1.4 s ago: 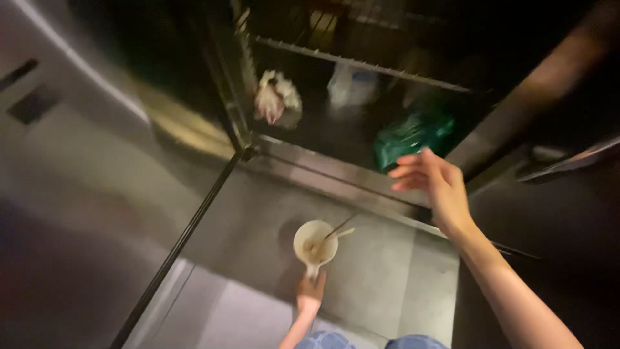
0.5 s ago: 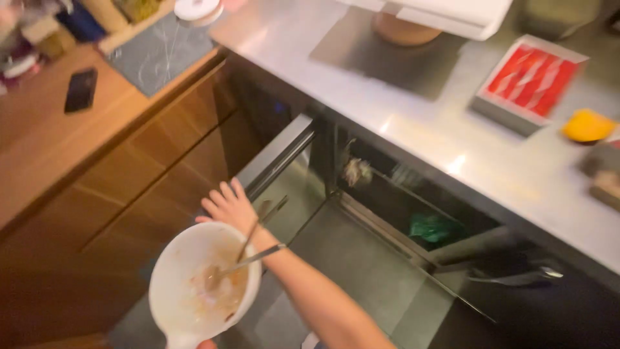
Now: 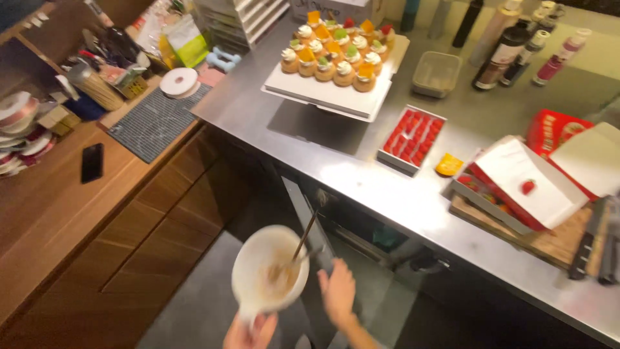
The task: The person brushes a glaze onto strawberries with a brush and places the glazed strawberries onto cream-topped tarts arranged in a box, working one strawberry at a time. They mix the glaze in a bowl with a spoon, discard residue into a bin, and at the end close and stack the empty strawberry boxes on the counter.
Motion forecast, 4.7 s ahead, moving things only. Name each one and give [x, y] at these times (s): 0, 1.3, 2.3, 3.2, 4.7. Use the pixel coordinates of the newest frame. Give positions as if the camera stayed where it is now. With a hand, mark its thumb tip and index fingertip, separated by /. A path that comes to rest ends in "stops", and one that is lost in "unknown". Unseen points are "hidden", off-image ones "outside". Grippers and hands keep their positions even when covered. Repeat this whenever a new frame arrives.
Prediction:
wooden-handled glaze brush: hidden [424, 200] [587, 298] [522, 140] [355, 52]
red strawberry: [528, 187] [528, 187] [521, 207] [439, 91] [316, 46]
right hand: [321, 272]/[333, 255] [428, 198]/[428, 200] outside/[606, 310] [567, 139]/[534, 151] [352, 43]/[359, 57]

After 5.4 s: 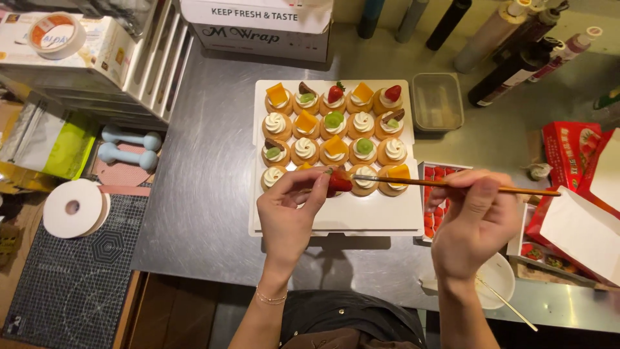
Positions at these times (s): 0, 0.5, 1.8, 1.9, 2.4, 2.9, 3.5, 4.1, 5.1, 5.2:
wooden-handled glaze brush: [451, 185] [539, 223] [527, 297] [499, 286] [505, 289] [595, 304] outside [478, 212] [500, 251] [483, 242]
red strawberry: [339, 181] [379, 104] [369, 116] stops
red strawberry: [451, 236] [451, 236] [451, 236] [451, 236] [451, 236] [453, 236] [548, 268] [445, 247] [376, 209] [370, 204]
left hand: [326, 181]/[325, 173] [380, 93]/[380, 87] [418, 113]/[424, 94] [452, 191]/[459, 176] [443, 233]/[437, 225] [451, 239]/[440, 228] [530, 274]/[508, 240] [437, 256]/[422, 225] [365, 202]/[364, 195] [361, 199]/[361, 193]
right hand: [496, 186]/[466, 188] [614, 250]/[562, 249] [548, 297]/[532, 297] [511, 285]/[502, 286] [512, 289]/[506, 286] outside/[601, 304] outside [538, 224]/[509, 220] [564, 269]/[510, 259] [537, 262]/[494, 246]

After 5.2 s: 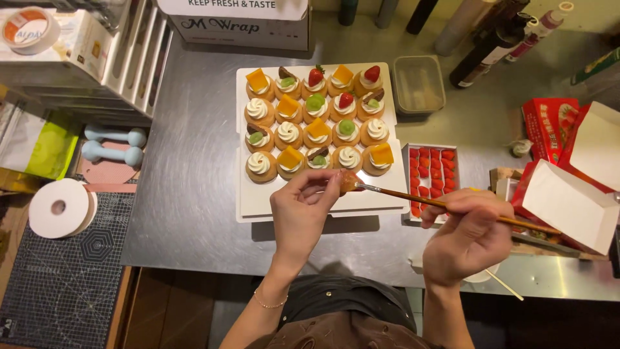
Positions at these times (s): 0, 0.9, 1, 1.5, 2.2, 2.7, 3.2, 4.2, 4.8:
wooden-handled glaze brush: [453, 207] [386, 225] [389, 225] [432, 194] [439, 159] [416, 154] [356, 197] [456, 153] [488, 184]
red strawberry: [346, 181] [321, 164] [320, 165] [319, 168] [315, 164] [311, 157] [300, 149] [253, 104] [252, 107]
left hand: [338, 179]/[339, 174] [306, 163]/[306, 160] [305, 164]/[305, 161] [307, 165]/[307, 159] [301, 164]/[301, 154] [295, 153]/[296, 147] [283, 147]/[283, 144] [240, 94]/[239, 95] [244, 99]/[238, 100]
right hand: [500, 218]/[464, 211] [394, 249]/[393, 224] [391, 238]/[392, 218] [461, 210]/[438, 194] [462, 147]/[436, 160] [453, 147]/[424, 155] [358, 206]/[360, 190] [517, 160]/[480, 169] [550, 203]/[520, 207]

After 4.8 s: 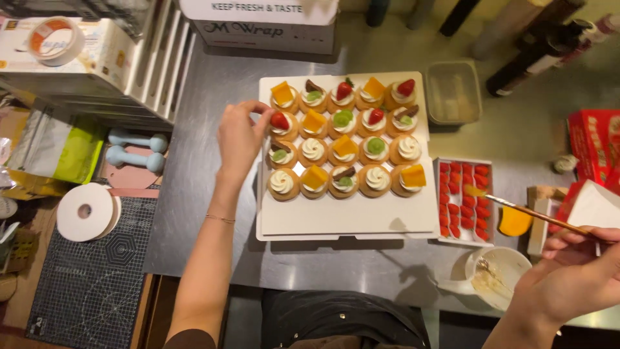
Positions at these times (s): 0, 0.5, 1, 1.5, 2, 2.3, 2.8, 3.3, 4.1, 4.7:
wooden-handled glaze brush: [539, 216] [530, 303] [544, 306] outside outside outside [495, 223] [531, 256] [487, 274] outside
red strawberry: [468, 190] [468, 190] [468, 190] [468, 192] [563, 245] [563, 289] [469, 269] [387, 212] [370, 199] [401, 216]
left hand: [272, 111]/[265, 112] [452, 290]/[458, 277] [462, 201]/[463, 194] [464, 194]/[458, 184] [544, 251]/[529, 218] [538, 298]/[522, 256] [448, 276]/[442, 243] [373, 204]/[371, 198] [356, 194]/[355, 187] [380, 206]/[381, 199]
right hand: [617, 248]/[577, 246] [549, 302]/[537, 304] [553, 303]/[545, 299] outside outside outside [580, 228]/[529, 226] [614, 280]/[547, 257] [498, 296]/[481, 260] outside/[617, 308]

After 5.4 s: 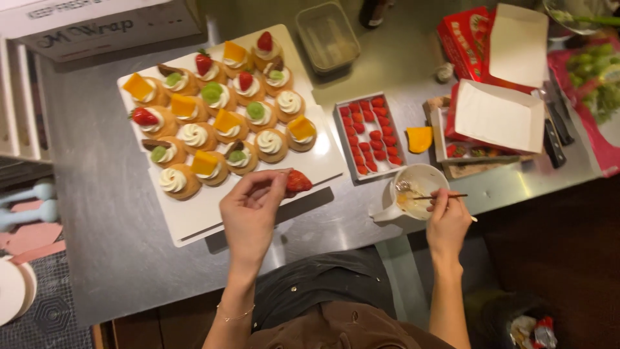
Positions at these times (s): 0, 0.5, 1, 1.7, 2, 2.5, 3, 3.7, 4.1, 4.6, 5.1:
wooden-handled glaze brush: [434, 198] [395, 173] [330, 192] [336, 176] [330, 154] [321, 148] [388, 130] [459, 139] [437, 200] [432, 203] [513, 170]
red strawberry: [297, 181] [288, 176] [252, 171] [240, 175] [233, 174] [219, 166] [183, 127] [188, 133] stops
left hand: [279, 179]/[280, 173] [273, 175]/[273, 169] [239, 175]/[240, 169] [224, 178]/[224, 170] [216, 177]/[216, 168] [200, 166]/[200, 159] [172, 120]/[167, 123] [162, 123]/[155, 121] [374, 195]/[380, 186] [364, 133]/[367, 115] [371, 128]/[369, 116]
right hand: [448, 191]/[438, 196] [438, 170]/[406, 175] [356, 202]/[344, 181] [347, 184]/[333, 170] [352, 142]/[337, 153] [355, 125]/[334, 142] [433, 127]/[404, 142] [514, 162]/[489, 164] [448, 195]/[442, 198] [439, 197]/[433, 198] [542, 161]/[517, 169]

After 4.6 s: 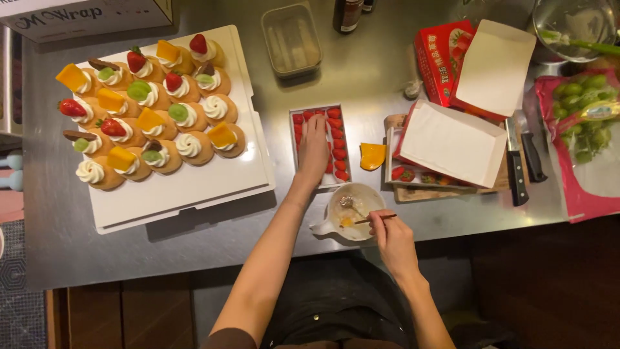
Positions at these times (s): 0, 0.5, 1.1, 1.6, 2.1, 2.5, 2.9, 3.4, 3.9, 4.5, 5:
wooden-handled glaze brush: [369, 220] [446, 201] [357, 151] [199, 149] [178, 195] [138, 221] [195, 204] [367, 215] [366, 202] [382, 188] [185, 165]
red strawberry: [322, 121] [325, 122] [269, 175] [196, 200] [119, 169] [117, 160] [129, 160] [164, 164] [166, 167] [152, 163] [121, 154]
left hand: [320, 136]/[324, 118] [326, 132]/[323, 120] [272, 189]/[258, 158] [188, 205]/[196, 190] [112, 170]/[121, 161] [108, 163]/[117, 155] [117, 162]/[125, 154] [143, 159]/[151, 155] [146, 162]/[156, 158] [139, 160]/[146, 154] [111, 155]/[120, 149]
right hand: [376, 215]/[373, 215] [475, 198]/[452, 201] [416, 154]/[387, 156] [246, 145]/[226, 150] [176, 208]/[201, 188] [122, 247]/[165, 206] [190, 225]/[220, 194] [376, 214]/[373, 213] [369, 198]/[369, 198] [408, 201]/[387, 199] [180, 168]/[205, 160]

